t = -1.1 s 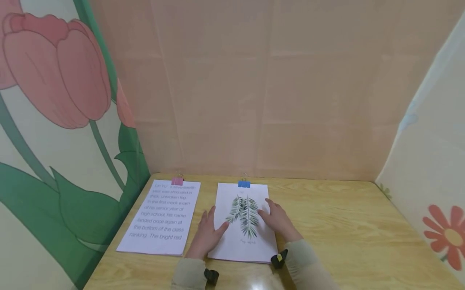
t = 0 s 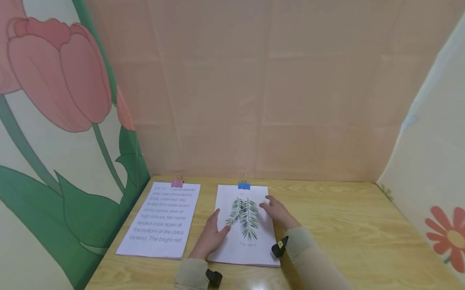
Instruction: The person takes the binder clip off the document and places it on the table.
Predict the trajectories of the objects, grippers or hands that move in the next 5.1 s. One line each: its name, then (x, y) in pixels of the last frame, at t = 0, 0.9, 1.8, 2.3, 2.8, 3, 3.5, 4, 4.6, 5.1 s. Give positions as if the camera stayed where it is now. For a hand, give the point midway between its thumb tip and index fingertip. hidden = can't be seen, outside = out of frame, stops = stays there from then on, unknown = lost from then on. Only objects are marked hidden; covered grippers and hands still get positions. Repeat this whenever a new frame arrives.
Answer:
paper stack with leaf illustration: (243, 222) (246, 222) (250, 225) (250, 228) (252, 231) (252, 232) (253, 232) (252, 231) (252, 232) (253, 235)
blue binder clip: (244, 185) (245, 185) (247, 187) (245, 190) (243, 193) (243, 193) (244, 191) (247, 187) (253, 187) (255, 190)
left hand: (231, 217) (227, 210) (228, 212) (230, 210) (235, 212) (234, 214) (231, 212) (230, 210) (233, 208) (234, 208)
right hand: (458, 216) (276, 200) (283, 202) (281, 203) (281, 204) (281, 205) (281, 204) (285, 199) (270, 178) (268, 180)

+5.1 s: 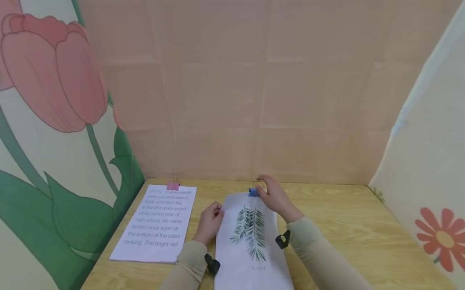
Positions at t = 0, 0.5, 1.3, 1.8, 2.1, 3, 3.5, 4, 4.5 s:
paper stack with leaf illustration: (251, 237) (251, 237) (251, 239) (251, 238) (253, 238) (254, 239) (254, 240) (256, 240) (261, 239)
blue binder clip: (254, 192) (253, 192) (256, 196) (257, 194) (257, 194) (266, 184) (280, 192) (288, 203) (296, 211)
right hand: (265, 182) (264, 189) (268, 190) (266, 191) (266, 191) (280, 180) (293, 186) (300, 196) (308, 203)

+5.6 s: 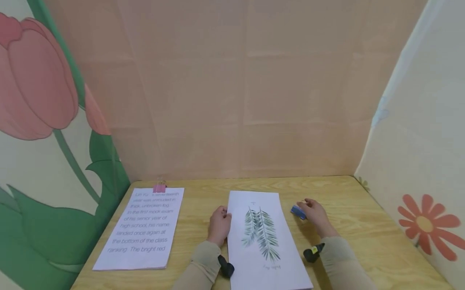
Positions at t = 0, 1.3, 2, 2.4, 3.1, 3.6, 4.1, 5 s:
left hand: (239, 212) (240, 210) (229, 205) (223, 205) (211, 203) (194, 202) (179, 207) (159, 212)
right hand: (312, 201) (313, 203) (311, 195) (293, 193) (265, 201) (250, 203) unknown

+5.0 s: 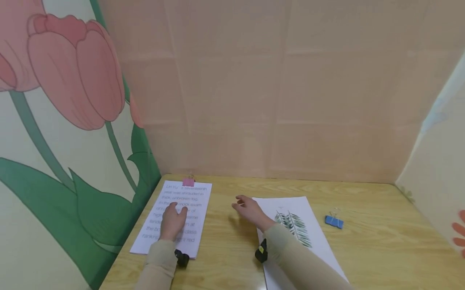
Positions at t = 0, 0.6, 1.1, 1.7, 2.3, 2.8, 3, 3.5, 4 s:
paper stack with printed text: (177, 217) (177, 217) (177, 217) (176, 217) (178, 217) (181, 217) (184, 218) (187, 219) (195, 222)
pink binder clip: (188, 182) (188, 182) (188, 182) (188, 182) (188, 182) (189, 182) (191, 182) (192, 183) (199, 185)
left hand: (188, 206) (179, 208) (173, 210) (166, 209) (168, 208) (169, 210) (170, 210) (170, 209) (177, 212)
right hand: (243, 201) (233, 204) (227, 205) (222, 205) (221, 207) (218, 207) (220, 207) (225, 207) (232, 207)

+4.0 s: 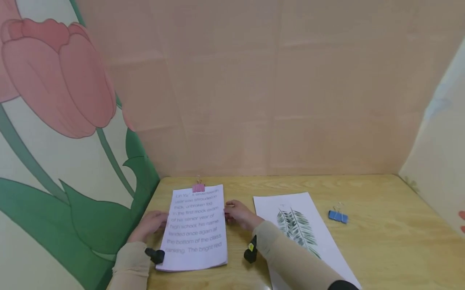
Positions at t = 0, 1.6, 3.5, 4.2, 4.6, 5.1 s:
paper stack with printed text: (195, 226) (214, 231) (222, 236) (225, 237) (224, 239) (222, 241)
pink binder clip: (198, 187) (213, 190) (219, 192) (220, 193) (220, 194) (223, 196)
left hand: (177, 216) (193, 215) (205, 205) stops
right hand: (233, 208) (249, 216) (257, 224) (261, 224) stops

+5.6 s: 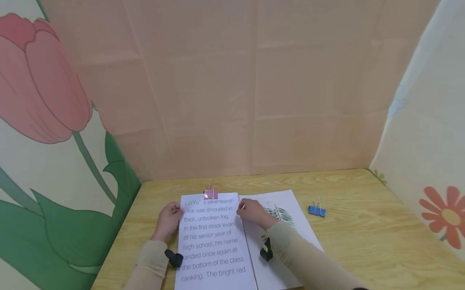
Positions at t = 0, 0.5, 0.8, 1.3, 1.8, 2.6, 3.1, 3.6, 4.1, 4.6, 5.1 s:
pink binder clip: (211, 194) (213, 193) (216, 193) (217, 193) (217, 194) (219, 197) (218, 198) (218, 198) (219, 193) (219, 184) (227, 185)
right hand: (246, 212) (236, 188) (231, 183) (228, 184) (226, 192) (229, 192) (228, 194) (227, 195) (231, 190) (234, 182) (242, 181)

